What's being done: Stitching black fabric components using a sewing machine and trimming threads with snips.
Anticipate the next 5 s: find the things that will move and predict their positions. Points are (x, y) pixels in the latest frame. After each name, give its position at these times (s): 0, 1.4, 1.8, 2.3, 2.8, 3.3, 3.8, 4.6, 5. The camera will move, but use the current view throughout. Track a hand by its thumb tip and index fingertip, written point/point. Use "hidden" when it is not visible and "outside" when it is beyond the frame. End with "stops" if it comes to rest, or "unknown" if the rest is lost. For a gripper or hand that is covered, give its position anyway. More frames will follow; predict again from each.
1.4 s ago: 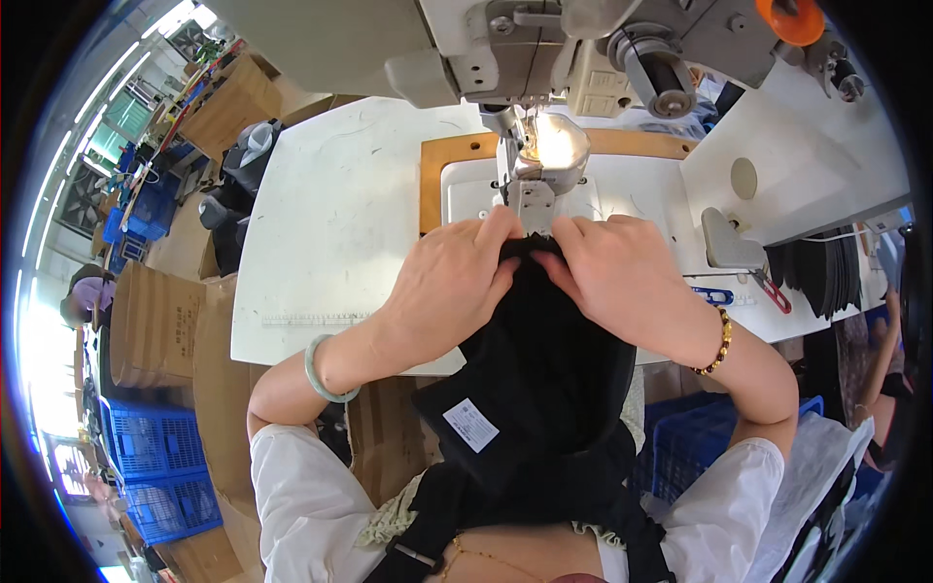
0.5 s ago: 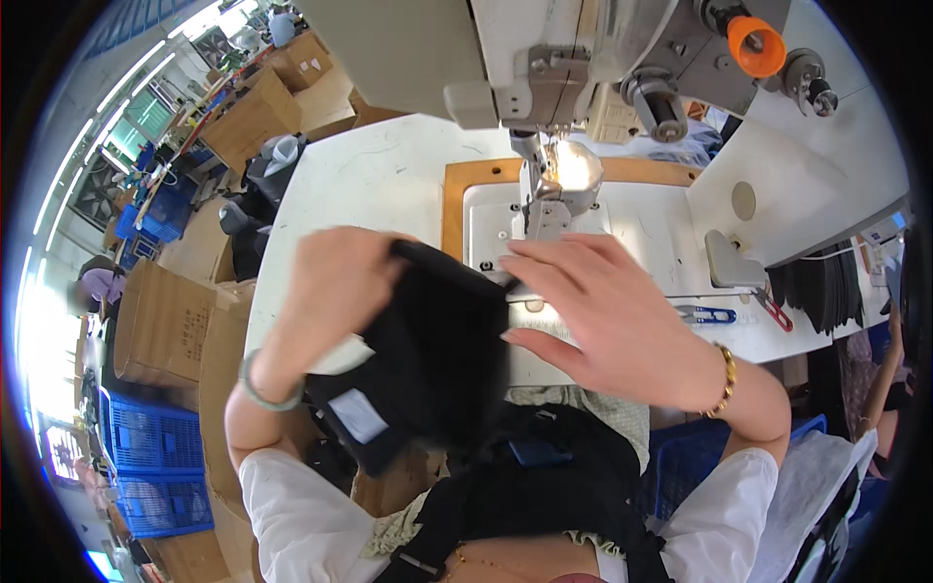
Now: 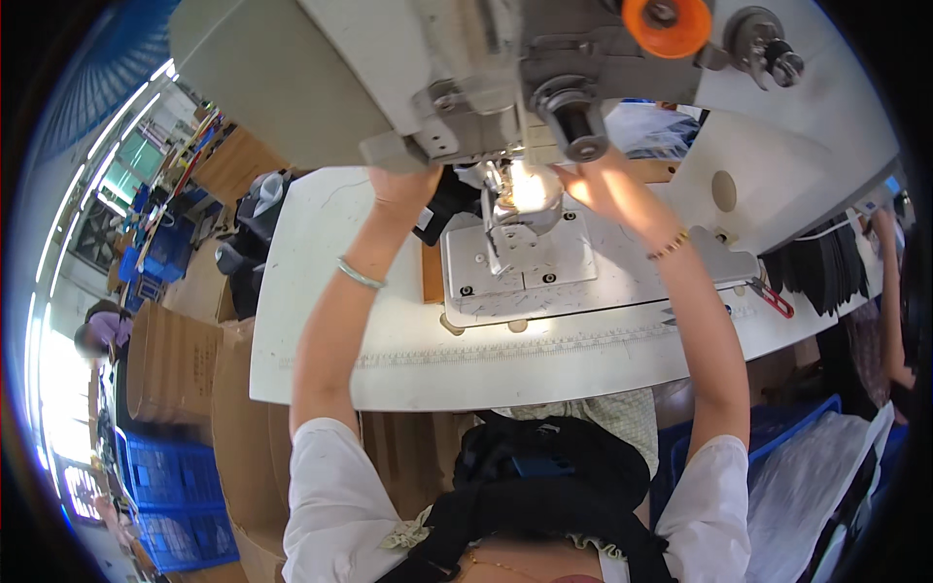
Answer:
black fabric cap with white label: (452, 197) (515, 205) (516, 209) (512, 224) (518, 225) (515, 223) (513, 222) (519, 213) (520, 204)
left hand: (430, 143)/(429, 119) (461, 201)/(467, 186) (472, 193)/(473, 191) (470, 217)/(483, 208) (465, 218)/(478, 212) (470, 214)/(475, 214) (470, 207)/(476, 211) (468, 201)/(474, 205) (463, 203)/(473, 194)
right hand: (551, 170)/(545, 124) (579, 206)/(554, 183) (579, 216)/(563, 196) (585, 237)/(558, 207) (585, 237)/(561, 207) (586, 230)/(563, 205) (585, 229)/(566, 209) (583, 216)/(570, 201) (581, 206)/(582, 202)

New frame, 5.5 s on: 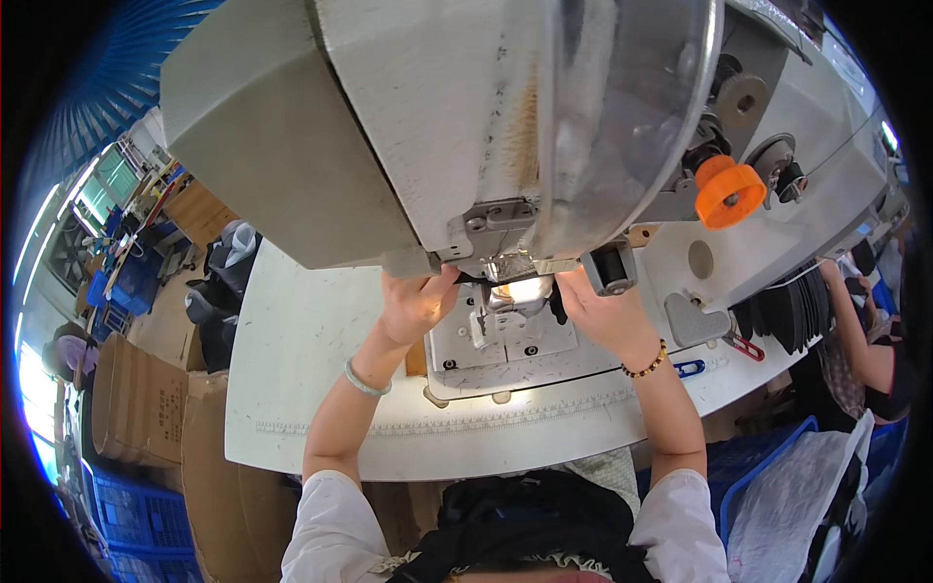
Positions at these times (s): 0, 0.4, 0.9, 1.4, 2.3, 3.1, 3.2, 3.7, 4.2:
black fabric cap with white label: (503, 273) (503, 272) (501, 267) (476, 267) (517, 267) (496, 285) (498, 285) (495, 284) (493, 303)
left hand: (444, 273)/(454, 269) (443, 274)/(448, 270) (445, 272)/(451, 266) (454, 257)/(434, 239) (483, 201)/(485, 180) (439, 282)/(452, 266) (440, 283)/(458, 265) (447, 279)/(460, 257) (441, 294)/(462, 271)
right hand: (564, 277)/(571, 276) (566, 277)/(565, 271) (570, 279)/(570, 270) (560, 271)/(553, 255) (572, 238)/(552, 221) (564, 286)/(547, 277) (563, 292)/(546, 281) (549, 290)/(536, 281) (546, 307)/(536, 297)

